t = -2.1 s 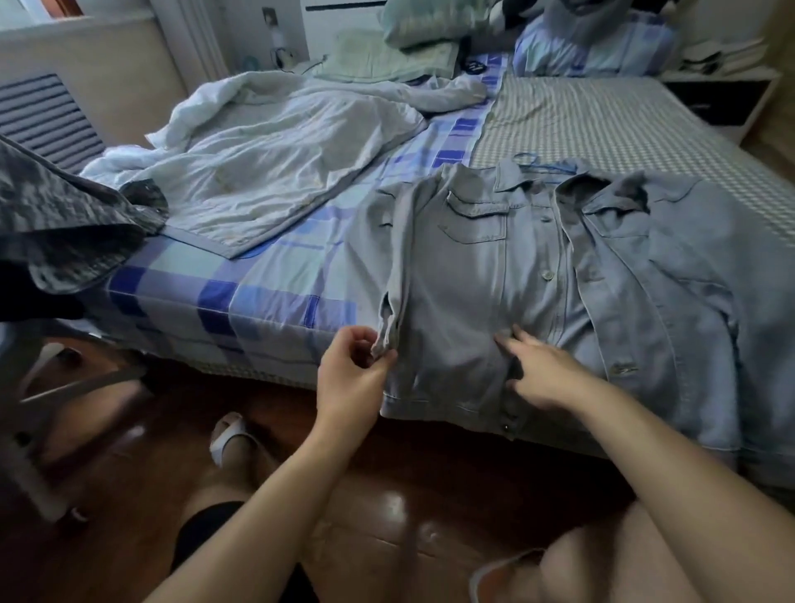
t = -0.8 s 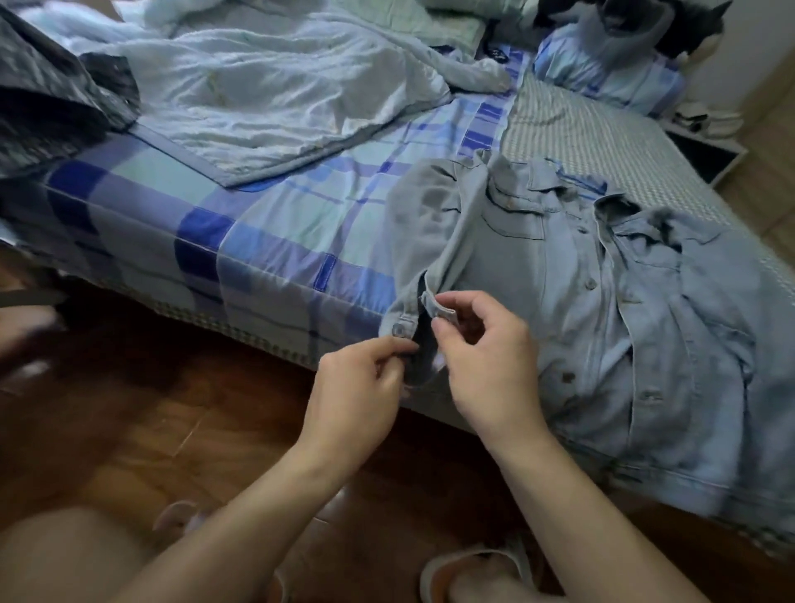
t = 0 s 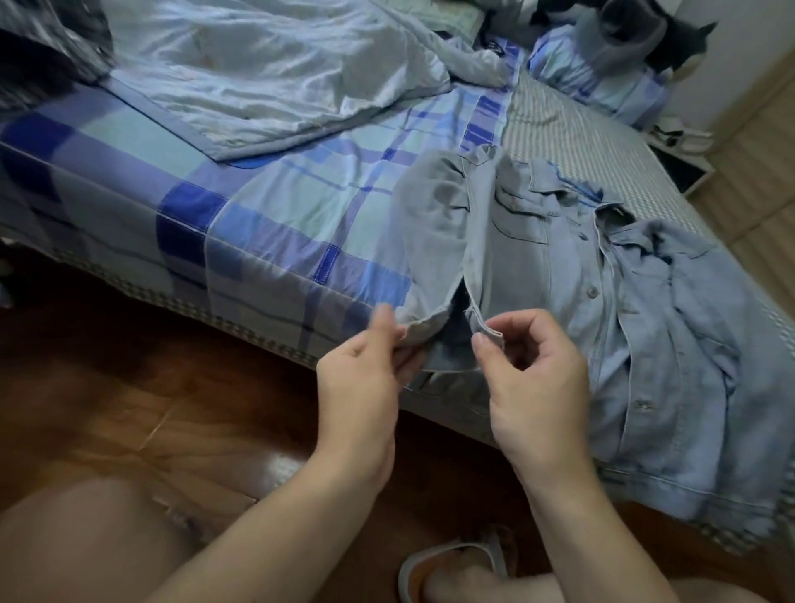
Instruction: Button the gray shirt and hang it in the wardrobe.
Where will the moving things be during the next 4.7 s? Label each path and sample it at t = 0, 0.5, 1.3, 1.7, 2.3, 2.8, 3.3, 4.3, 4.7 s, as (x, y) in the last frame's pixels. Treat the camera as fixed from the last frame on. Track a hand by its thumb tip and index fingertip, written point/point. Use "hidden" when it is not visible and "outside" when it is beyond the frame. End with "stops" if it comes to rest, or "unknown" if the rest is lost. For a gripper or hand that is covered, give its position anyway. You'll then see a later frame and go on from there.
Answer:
gray denim shirt: (602, 323) (603, 325) (594, 325) (597, 323) (598, 319) (596, 322) (597, 322) (617, 321) (604, 301)
left hand: (385, 313)/(414, 329) (428, 341)/(412, 311) (411, 343)/(392, 320) (414, 339)/(401, 323) (388, 319)/(381, 323) (395, 339)/(382, 328) (396, 336)/(384, 327) (433, 338)/(433, 329) (423, 305)/(418, 297)
right hand: (475, 330)/(485, 332) (460, 321)/(465, 326) (419, 335)/(414, 337) (422, 338)/(422, 338) (406, 372)/(380, 324) (414, 332)/(410, 327) (404, 343)/(405, 333) (466, 320)/(459, 315) (447, 295)/(448, 299)

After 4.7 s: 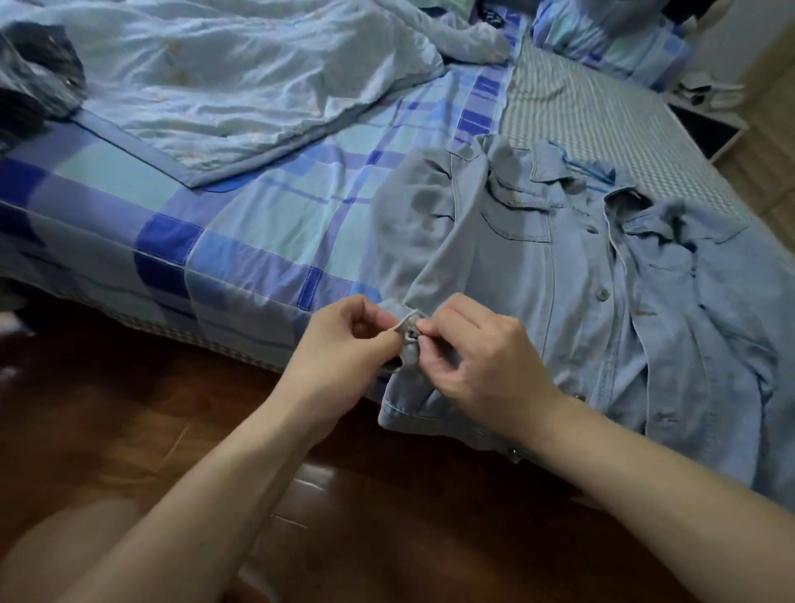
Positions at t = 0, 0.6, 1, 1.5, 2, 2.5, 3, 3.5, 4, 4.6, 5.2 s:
gray denim shirt: (609, 317) (649, 340) (641, 312) (626, 325) (577, 269) (618, 254) (627, 339) (604, 338) (607, 337) (615, 339) (614, 339)
blue clothes hanger: (588, 170) (588, 170) (588, 170) (588, 170) (588, 170) (645, 125) (633, 244) (621, 247) (625, 249) (631, 249) (630, 245)
left hand: (402, 339)/(394, 332) (485, 344)/(481, 342) (513, 296)/(486, 307) (539, 274)/(551, 277) (590, 183)/(588, 162) (647, 153)/(626, 155) (647, 282)/(654, 289) (633, 273)/(636, 289) (645, 291)/(637, 298) (646, 289)/(643, 298) (645, 278)/(627, 297)
right hand: (426, 327)/(430, 330) (508, 348)/(502, 321) (549, 335)/(538, 342) (702, 297)/(681, 292) (643, 183)/(641, 173) (739, 141)/(752, 122) (681, 289)/(710, 263) (636, 299)/(666, 296) (634, 297)/(660, 295) (665, 298)/(691, 299) (659, 319)/(676, 291)

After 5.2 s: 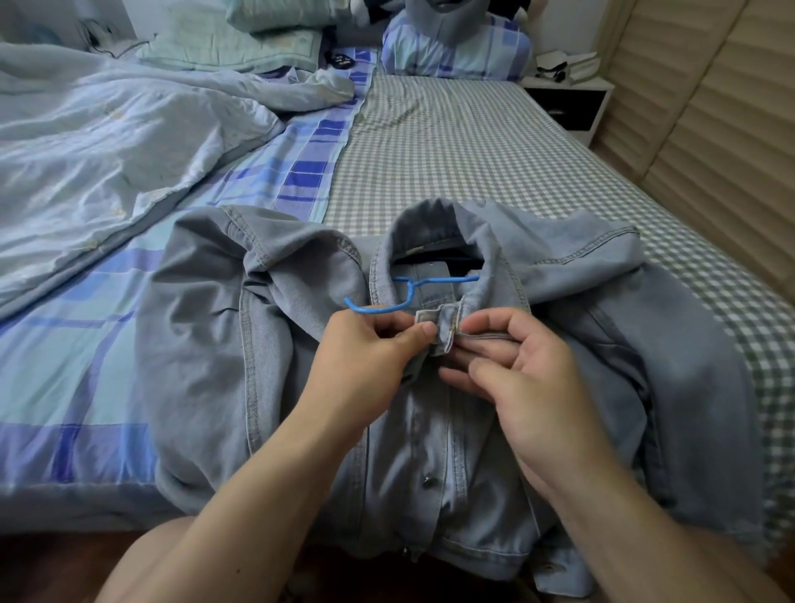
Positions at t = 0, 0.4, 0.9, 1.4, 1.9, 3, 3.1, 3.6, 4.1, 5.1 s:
gray denim shirt: (435, 400) (436, 391) (430, 387) (430, 394) (437, 393) (470, 232) (505, 189) (450, 365) (444, 374) (455, 387)
blue clothes hanger: (414, 285) (411, 280) (396, 275) (383, 283) (386, 286) outside outside (460, 39) (407, 215) (407, 215)
left hand: (436, 321)/(425, 349) (430, 338)/(446, 350) (428, 324)/(419, 290) (425, 331)/(401, 305) (437, 349)/(420, 336) outside outside (395, 173)/(379, 150) (394, 357)/(393, 347) (441, 372)/(436, 361)
right hand: (468, 364)/(460, 333) (440, 332)/(423, 304) (442, 261)/(455, 269) (435, 340)/(451, 339) (542, 277)/(529, 262) outside outside (506, 204)/(514, 168) (508, 269)/(503, 257) (483, 343)/(451, 336)

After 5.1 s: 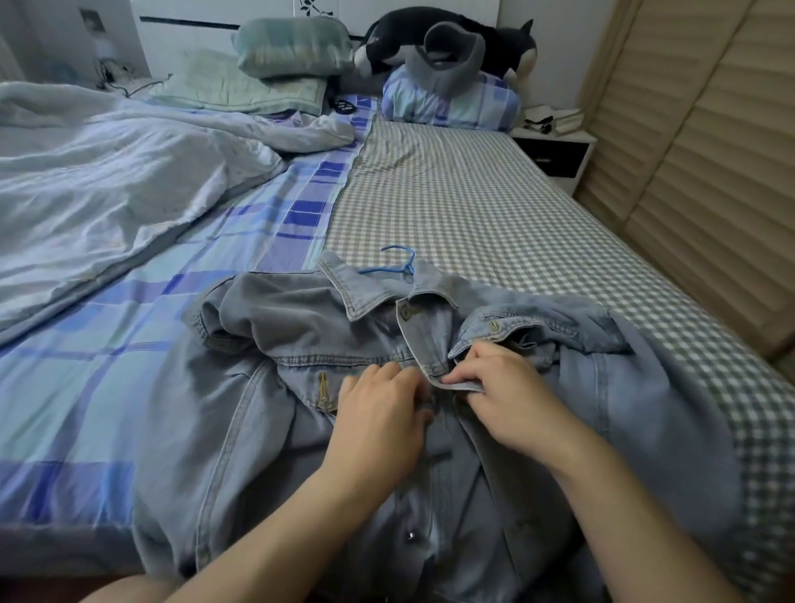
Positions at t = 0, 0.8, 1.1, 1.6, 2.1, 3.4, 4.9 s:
gray denim shirt: (441, 429) (443, 431) (444, 420) (436, 425) (435, 426) (430, 427) (434, 393)
blue clothes hanger: (400, 269) (400, 269) (400, 269) (400, 269) (400, 269) (400, 269) (398, 245)
left hand: (427, 414)/(422, 403) (447, 393)/(433, 385) (422, 358)/(420, 364) (427, 362)/(429, 355) (429, 366)/(434, 358) (421, 356)/(412, 354) (342, 335)/(353, 330)
right hand: (468, 386)/(437, 378) (508, 362)/(509, 371) (518, 315)/(515, 316) (459, 370)/(449, 346) (454, 366)/(438, 355) (439, 355)/(428, 347) (452, 262)/(455, 271)

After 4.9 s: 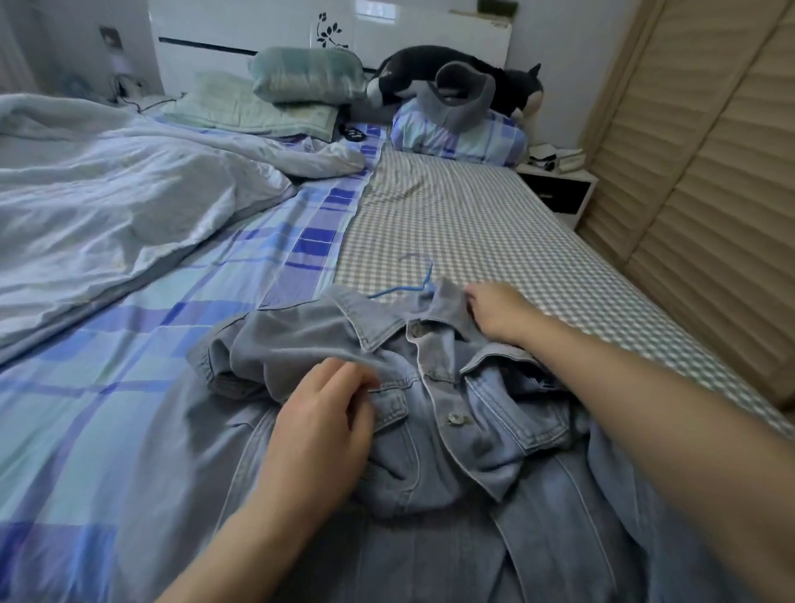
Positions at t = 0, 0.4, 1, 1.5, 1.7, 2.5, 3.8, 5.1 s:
gray denim shirt: (453, 454) (456, 420) (473, 460) (474, 464) (484, 478) (484, 480) (472, 483) (467, 471)
blue clothes hanger: (416, 286) (466, 260) (474, 273) stops
left hand: (362, 392)/(373, 385) (402, 412)/(387, 364) (455, 456)/(444, 449) (446, 438)/(451, 444) (469, 468)/(477, 467) (459, 478)/(475, 477) (465, 471)/(479, 459) (449, 472)/(446, 443)
right hand: (470, 306)/(473, 316) (494, 267)/(498, 253) (544, 423)/(535, 409) (522, 429)/(521, 435) (513, 440)/(519, 436) (494, 461)/(490, 470) (482, 487)/(477, 474) (483, 445)/(497, 454)

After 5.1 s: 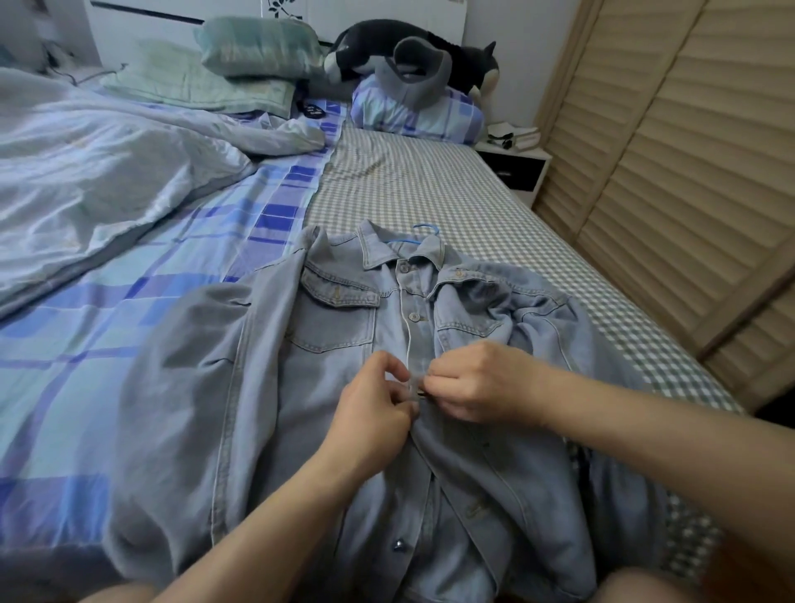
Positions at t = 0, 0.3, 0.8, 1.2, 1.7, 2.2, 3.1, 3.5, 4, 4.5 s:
gray denim shirt: (422, 404) (422, 404) (422, 370) (417, 398) (403, 417) (400, 418) (415, 420) (415, 415) (417, 419) (426, 428)
left hand: (408, 407)/(404, 382) (401, 389)/(403, 379) (470, 283)/(463, 289) (452, 341)/(458, 356) (447, 350)/(451, 349) (452, 337)/(456, 341) (468, 355)/(473, 352) (462, 359)/(474, 356) (466, 359)/(479, 360) (474, 364)/(476, 364)
right hand: (435, 381)/(447, 387) (463, 351)/(462, 357) (481, 276)/(483, 289) (452, 371)/(466, 355) (471, 414)/(476, 391) (464, 383)/(453, 363) (487, 349)/(484, 353) (484, 354)/(484, 355) (477, 354)/(502, 318) (483, 373)/(504, 323)

